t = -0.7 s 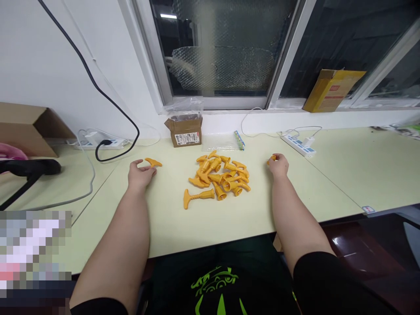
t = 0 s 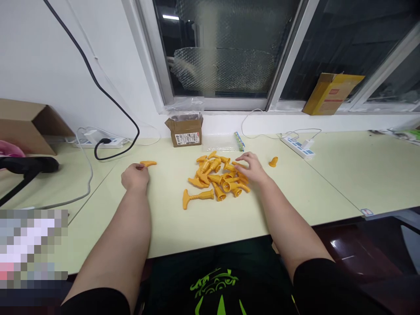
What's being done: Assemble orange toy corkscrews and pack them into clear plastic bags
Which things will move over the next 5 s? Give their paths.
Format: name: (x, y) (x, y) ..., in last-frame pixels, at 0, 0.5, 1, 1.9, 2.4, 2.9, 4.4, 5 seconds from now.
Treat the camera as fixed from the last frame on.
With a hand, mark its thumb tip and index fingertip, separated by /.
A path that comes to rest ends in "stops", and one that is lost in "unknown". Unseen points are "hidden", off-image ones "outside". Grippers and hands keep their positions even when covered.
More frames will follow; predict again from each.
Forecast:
orange T-handle corkscrew: hidden hidden (216, 164) (181, 161) (154, 165) (156, 166) stops
orange corkscrew sleeve: (238, 164) (246, 154) (232, 162) (243, 158) (268, 162) stops
orange T-handle corkscrew: hidden hidden hidden hidden hidden hidden (215, 174) (203, 168)
orange corkscrew sleeve: hidden hidden hidden hidden hidden hidden (235, 167) (224, 166)
left hand: (147, 170)/(144, 168) (149, 169)/(144, 163) (208, 179)/(212, 170) (181, 164)/(173, 154) (159, 165)/(147, 161) (158, 173)/(151, 166) (211, 180)/(217, 175) (205, 171)/(199, 163)
right hand: (237, 166)/(237, 161) (244, 157)/(248, 155) (230, 162)/(233, 161) (241, 160)/(245, 154) (265, 164)/(267, 161) (247, 166)/(246, 164) (224, 170)/(223, 166) (225, 169)/(225, 165)

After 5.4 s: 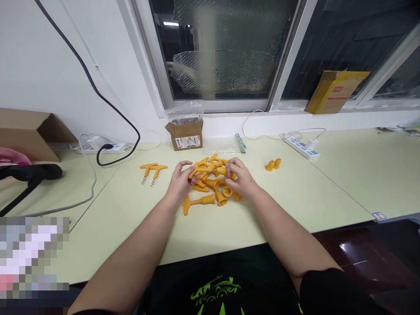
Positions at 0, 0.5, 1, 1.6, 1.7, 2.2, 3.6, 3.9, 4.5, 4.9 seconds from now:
orange T-handle corkscrew: (196, 172) (167, 166) (160, 169) (168, 172) (168, 172) hidden (166, 173) stops
orange corkscrew sleeve: (223, 171) (253, 161) (260, 166) stops
orange T-handle corkscrew: hidden hidden hidden hidden hidden (232, 177) (201, 175) (199, 170) (200, 175) (145, 161)
orange corkscrew sleeve: hidden hidden hidden (230, 186) (229, 188) (245, 164) (219, 174) (214, 175) (214, 181) (240, 163)
left hand: (196, 167)/(192, 165) (166, 163)/(160, 161) (168, 175)/(154, 165) (168, 178)/(166, 170) (167, 177)/(167, 172) (186, 171)/(187, 165) (201, 173)/(200, 180) (197, 169)/(196, 175) (200, 173)/(198, 171) (155, 158)/(149, 159)
right hand: (227, 178)/(230, 178) (250, 165)/(252, 158) (258, 171)/(261, 163) (228, 193)/(228, 183) (228, 199)/(224, 186) (236, 163)/(243, 165) (224, 179)/(225, 178) (222, 182)/(223, 183) (218, 184)/(226, 181) (236, 169)/(244, 168)

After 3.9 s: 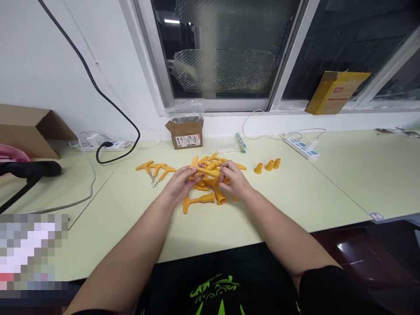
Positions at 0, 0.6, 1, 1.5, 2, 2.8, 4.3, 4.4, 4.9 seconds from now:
orange T-handle corkscrew: (199, 169) (200, 174) (145, 159) (133, 173) (136, 172) stops
orange corkscrew sleeve: (214, 174) (214, 180) (240, 163) (250, 169) (251, 166) (260, 168) (269, 171) stops
orange T-handle corkscrew: hidden hidden hidden hidden (238, 167) (238, 167) (201, 180) (201, 180) (167, 158)
orange corkscrew sleeve: hidden hidden hidden hidden (232, 177) (232, 177) (219, 177) (219, 177) (233, 166)
left hand: (197, 168)/(196, 174) (200, 172)/(198, 170) (155, 156)/(149, 157) (137, 175)/(120, 174) (143, 176)/(139, 173) (147, 175)/(141, 171) (207, 183)/(206, 175) (207, 184)/(204, 175) (170, 157)/(164, 157)
right hand: (221, 181)/(223, 182) (218, 183)/(226, 180) (236, 169)/(244, 168) (250, 170)/(252, 165) (250, 166)/(250, 159) (260, 168)/(258, 163) (225, 172)/(223, 173) (224, 174)/(222, 174) (232, 169)/(238, 168)

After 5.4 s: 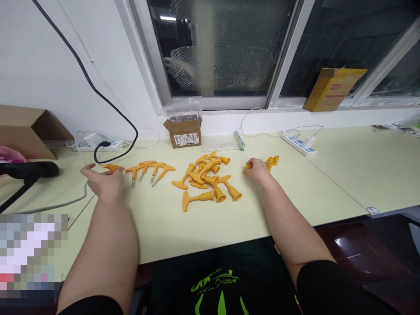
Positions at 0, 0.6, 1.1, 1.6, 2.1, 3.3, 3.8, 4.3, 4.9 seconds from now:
orange T-handle corkscrew: (114, 168) (118, 174) (119, 172) (122, 177) stops
orange T-handle corkscrew: (224, 180) (224, 181) (226, 178) (215, 173) (213, 179) (135, 169) (141, 179) (143, 180) (145, 182)
orange corkscrew sleeve: (234, 193) (234, 194) (241, 188) (231, 181) (231, 187) (241, 169) stops
orange T-handle corkscrew: hidden hidden hidden hidden hidden hidden hidden (211, 176) (204, 167)
orange corkscrew sleeve: hidden hidden hidden hidden hidden hidden hidden (220, 177) (222, 168)
left hand: (125, 168)/(100, 166) (130, 173)/(114, 174) (128, 171)/(118, 173) (205, 179)/(211, 173) (211, 185)/(212, 173) (147, 173)/(136, 169) (149, 181)/(138, 176) unknown
right hand: (247, 171)/(247, 166) (223, 182)/(229, 178) (233, 184)/(234, 178) (223, 173)/(221, 171) (220, 183)/(221, 179) (238, 172)/(238, 169) (221, 177)/(220, 170) (214, 180)/(214, 176) (225, 161)/(224, 166)

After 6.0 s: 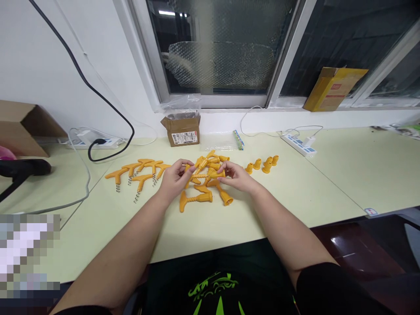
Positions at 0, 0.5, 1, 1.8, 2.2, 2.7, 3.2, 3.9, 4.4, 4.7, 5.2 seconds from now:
orange T-handle corkscrew: (191, 169) (164, 157) (112, 196) (122, 195) stops
orange corkscrew sleeve: (217, 174) (235, 161) (234, 168) (240, 165) (236, 166) (241, 168) (246, 172) stops
orange T-handle corkscrew: (185, 201) (185, 201) (185, 201) (185, 201) (185, 201) (187, 199) (196, 187) (197, 168) (180, 162) (159, 167) (148, 193)
orange corkscrew sleeve: (205, 198) (205, 198) (205, 198) (205, 198) (205, 198) (206, 197) (209, 188) (218, 171) (229, 163) (235, 163) (234, 170)
left hand: (195, 169)/(194, 168) (172, 157)/(167, 157) (126, 196)/(110, 191) (133, 196)/(120, 194) (135, 186)/(122, 188) (197, 203)/(203, 195) (202, 193)/(207, 188) (200, 170)/(193, 163) (183, 161)/(177, 158) (161, 160)/(160, 157) (152, 190)/(150, 189)
right hand: (218, 178)/(220, 174) (234, 165)/(233, 153) (235, 170)/(234, 164) (241, 166)/(241, 162) (237, 167)/(236, 161) (232, 164)/(230, 163) (213, 187)/(212, 179) (218, 175)/(221, 170) (227, 168)/(235, 170) (232, 168)/(229, 159) (230, 173)/(231, 170)

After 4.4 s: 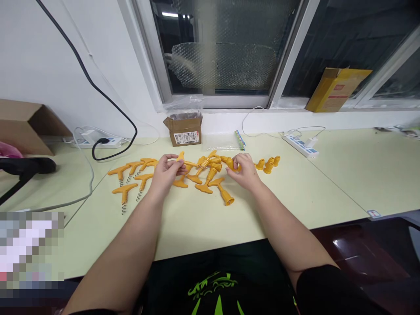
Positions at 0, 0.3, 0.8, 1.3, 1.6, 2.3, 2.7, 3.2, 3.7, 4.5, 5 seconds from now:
orange T-handle corkscrew: (181, 162) (160, 166) (149, 192) (153, 192) (151, 191) stops
orange corkscrew sleeve: (230, 164) (236, 163) (235, 170) (236, 171) (236, 171) (236, 171) (236, 171) (236, 171) (236, 171) hidden hidden
orange T-handle corkscrew: (217, 183) (217, 183) (217, 183) (217, 183) (216, 182) (216, 182) (211, 178) (204, 171) (198, 165) (164, 159) (100, 198)
orange corkscrew sleeve: (227, 197) (227, 197) (227, 197) (227, 197) (227, 199) (230, 193) (227, 180) (224, 175) (211, 180) (223, 170) (228, 170)
left hand: (184, 161)/(178, 158) (163, 159)/(162, 157) (153, 190)/(151, 188) (157, 188)/(150, 186) (152, 188)/(150, 183) (214, 181)/(218, 180) (207, 182)/(217, 178) (210, 175)/(202, 167) (205, 169)/(200, 166) (171, 165)/(162, 160) (106, 199)/(95, 197)
right hand: (228, 169)/(236, 170) (233, 168)/(231, 159) (231, 173)/(232, 170) (225, 169)/(227, 164) (216, 189)/(220, 187) (228, 191)/(226, 184) (224, 175)/(226, 175) (223, 180)/(215, 171) (206, 186)/(207, 179) (220, 174)/(222, 168) (226, 172)/(229, 169)

